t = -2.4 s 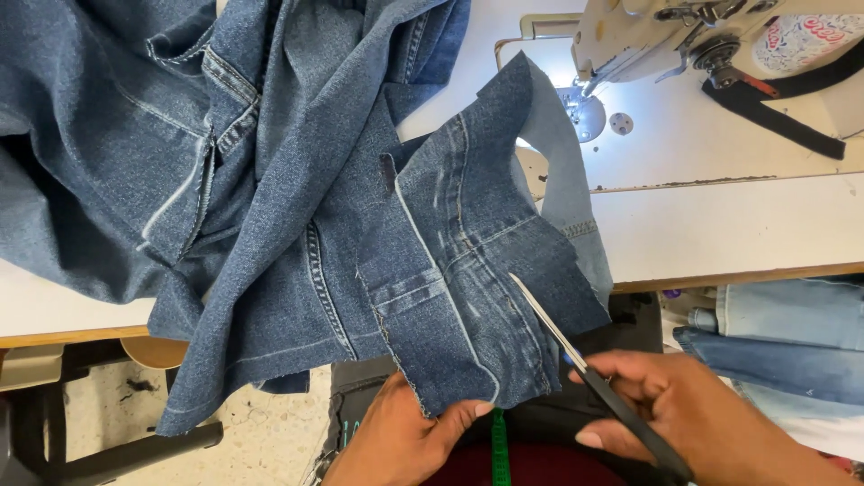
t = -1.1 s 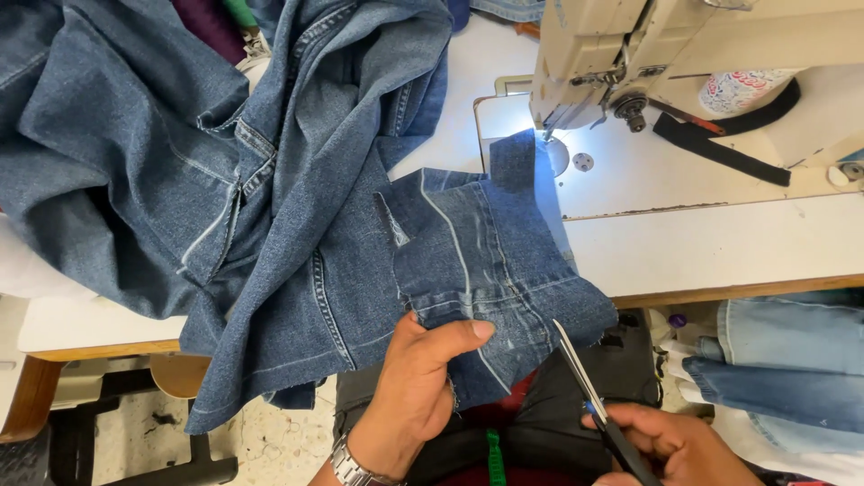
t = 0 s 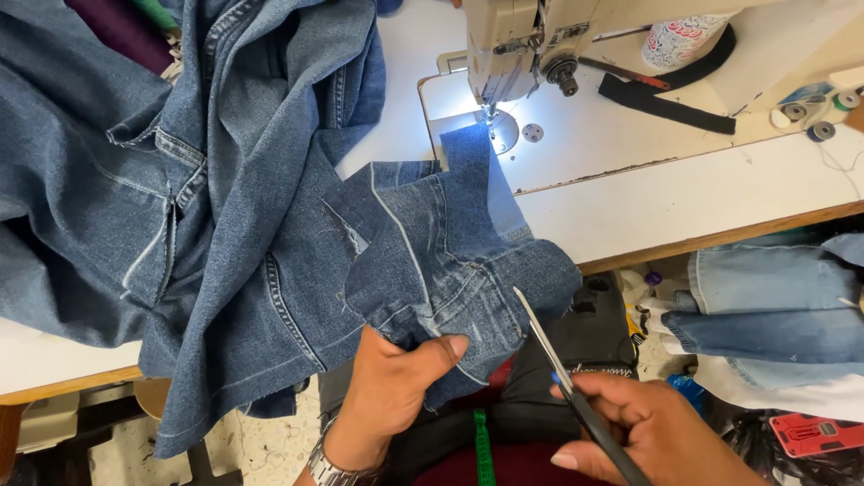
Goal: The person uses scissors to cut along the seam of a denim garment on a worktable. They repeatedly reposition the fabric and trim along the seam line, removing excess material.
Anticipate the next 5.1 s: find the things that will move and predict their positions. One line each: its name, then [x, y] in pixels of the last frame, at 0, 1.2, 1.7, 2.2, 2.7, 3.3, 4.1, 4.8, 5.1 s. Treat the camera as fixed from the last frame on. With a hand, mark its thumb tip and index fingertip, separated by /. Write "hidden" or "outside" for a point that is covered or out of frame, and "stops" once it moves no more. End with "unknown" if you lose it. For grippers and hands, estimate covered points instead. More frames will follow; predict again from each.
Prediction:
black-handled scissors: [572, 394] [568, 396] [576, 395] [584, 393] [593, 396] [585, 392] stops
denim hem cuff piece: [452, 277] [455, 283] [461, 280] [473, 285] [473, 275] [467, 269] [467, 283] [470, 276] [466, 273]
left hand: [462, 334]/[458, 304] [464, 360]/[392, 381] [415, 363]/[399, 346] [453, 300]/[437, 310] [503, 306]/[412, 328] [489, 315]/[467, 297] [496, 323]/[440, 373] [507, 327]/[479, 271] [503, 330]/[442, 260]
right hand: [557, 451]/[546, 391] [551, 453]/[539, 399] [564, 459]/[553, 395] [573, 452]/[562, 382] [587, 459]/[573, 392] [565, 449]/[553, 373] [575, 458]/[564, 391] [565, 452]/[560, 386] [561, 455]/[559, 384]

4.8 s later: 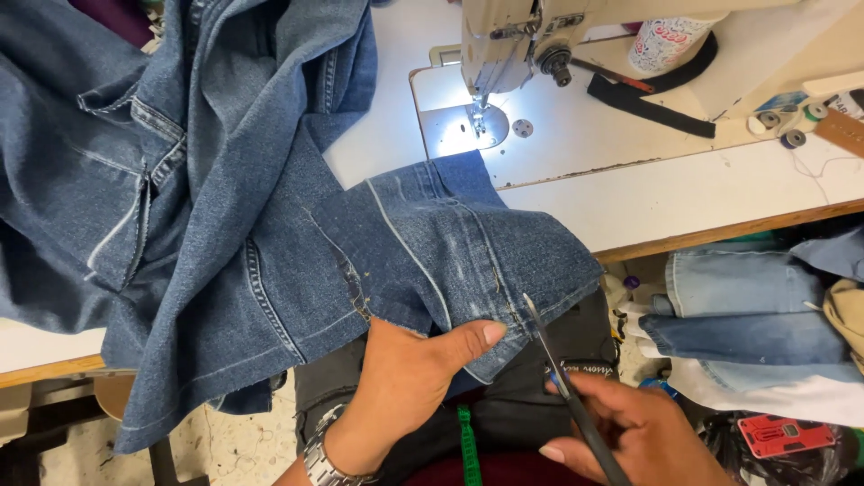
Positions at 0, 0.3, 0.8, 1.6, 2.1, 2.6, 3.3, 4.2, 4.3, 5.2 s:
black-handled scissors: [570, 394] [568, 394] [565, 393] [565, 395] [568, 395] [563, 384] [565, 379] [568, 371] [567, 380] [588, 395]
denim hem cuff piece: [462, 267] [457, 265] [455, 266] [453, 267] [460, 281] [454, 291] [455, 298] [456, 307] [456, 308] [487, 297]
left hand: [498, 318]/[470, 263] [494, 321]/[432, 252] [495, 329]/[447, 260] [496, 338]/[467, 288] [502, 352]/[453, 279] [499, 365]/[471, 313] [492, 386]/[478, 346] unknown
right hand: [550, 449]/[546, 384] [546, 452]/[544, 382] [542, 448]/[536, 384] [554, 454]/[543, 397] [549, 448]/[540, 393] [544, 439]/[533, 386] [544, 436]/[531, 372] [546, 433]/[544, 363] [548, 440]/[549, 363] [557, 439]/[565, 363]

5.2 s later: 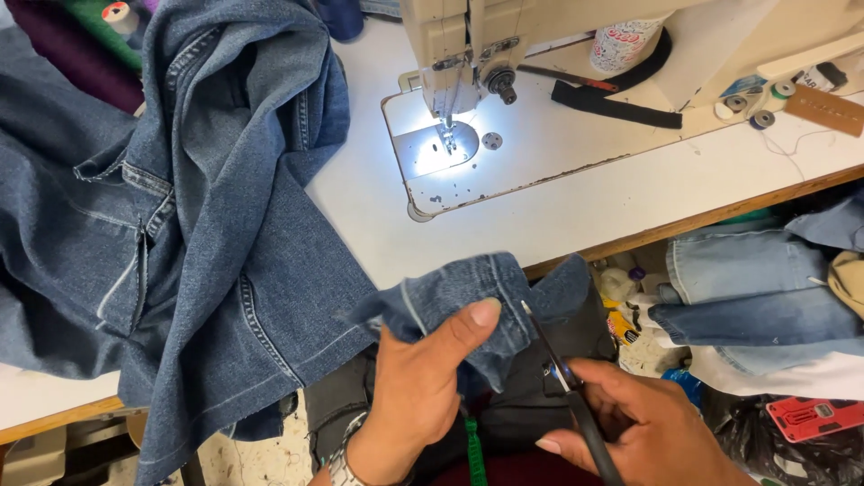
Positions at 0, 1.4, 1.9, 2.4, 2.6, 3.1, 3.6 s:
black-handled scissors: [572, 394] [602, 448] [633, 452] [604, 255] [556, 175] [480, 163] [480, 163]
denim hem cuff piece: [459, 308] [450, 360] [493, 394] [381, 443] [357, 447] [358, 450] [377, 453]
left hand: [488, 307]/[453, 342] [536, 406]/[511, 363] [578, 437]/[561, 367] [411, 475]/[393, 409] outside/[367, 443] [335, 479]/[351, 443] outside/[403, 473]
right hand: [552, 440]/[557, 363] [567, 482]/[576, 395] [589, 479]/[600, 390] [643, 288]/[608, 236] [604, 198]/[601, 183] [635, 377]/[630, 360] outside

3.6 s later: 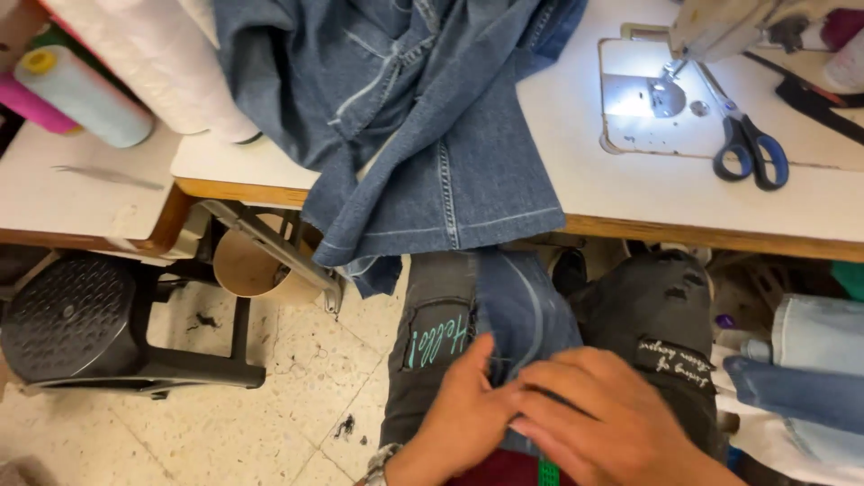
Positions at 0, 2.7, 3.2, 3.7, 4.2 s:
blue jeans: [398, 101] [398, 101] [315, 38] [415, 46] [459, 22]
right hand: [523, 425]/[524, 399] [284, 320]/[206, 255] [475, 250]/[471, 195] [551, 233]/[544, 207] [592, 211]/[600, 206]

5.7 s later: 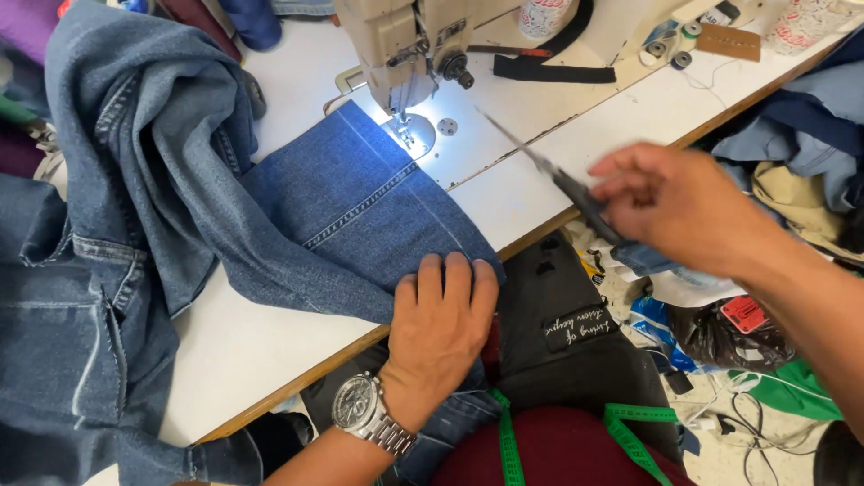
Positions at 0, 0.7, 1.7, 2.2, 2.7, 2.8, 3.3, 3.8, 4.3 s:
black-handled scissors: [570, 188] [607, 355] [554, 311] [562, 318] [568, 322] [560, 312] [556, 307] [553, 304] [549, 302]
blue jeans: [182, 236] [199, 239] [224, 203] stops
left hand: [471, 270]/[478, 266] [490, 262]/[483, 238] [488, 256]/[489, 245] [482, 253]/[487, 242] [478, 261]/[487, 243] [481, 263]/[488, 246] [479, 265]/[490, 247] [475, 267]/[486, 251] [483, 273]/[492, 263]
right hand: [612, 221]/[591, 186] [630, 411]/[597, 363] [556, 356]/[544, 314] [567, 377]/[560, 329] [566, 381]/[562, 351] [556, 372]/[552, 339] [552, 364]/[553, 339] [550, 361]/[549, 334] [547, 360]/[538, 330]

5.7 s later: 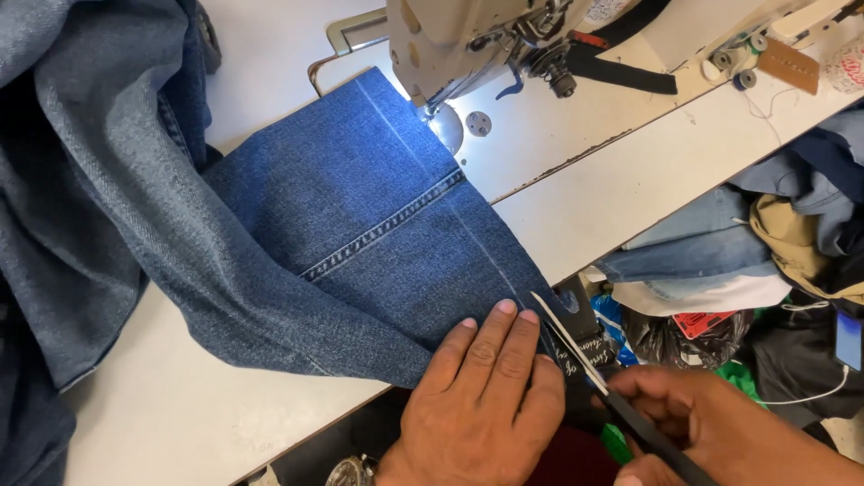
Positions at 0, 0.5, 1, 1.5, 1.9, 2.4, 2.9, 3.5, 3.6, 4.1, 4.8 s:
black-handled scissors: [610, 397] [593, 387] [586, 379] [580, 368] [582, 373] [587, 375] [587, 385] [648, 421] [640, 420] [663, 453] [657, 448]
blue jeans: [192, 236] [193, 244] [195, 244] [199, 244] [208, 244] stops
left hand: [556, 374]/[549, 369] [548, 394]/[549, 374] [541, 374]/[539, 345] [545, 382]/[543, 356] [549, 384]/[545, 364] [553, 388]/[549, 371] [550, 391]/[548, 370] [545, 393]/[544, 382] [543, 395]/[544, 384] [536, 385]/[534, 390] [538, 390]/[536, 395]
right hand: [600, 456]/[584, 408] [582, 451]/[569, 410] [571, 439]/[561, 401] [571, 423]/[560, 389] [568, 425]/[561, 398] [573, 429]/[562, 401] [575, 446]/[571, 416] outside/[648, 454] outside/[642, 458] outside/[653, 485] outside/[641, 481]

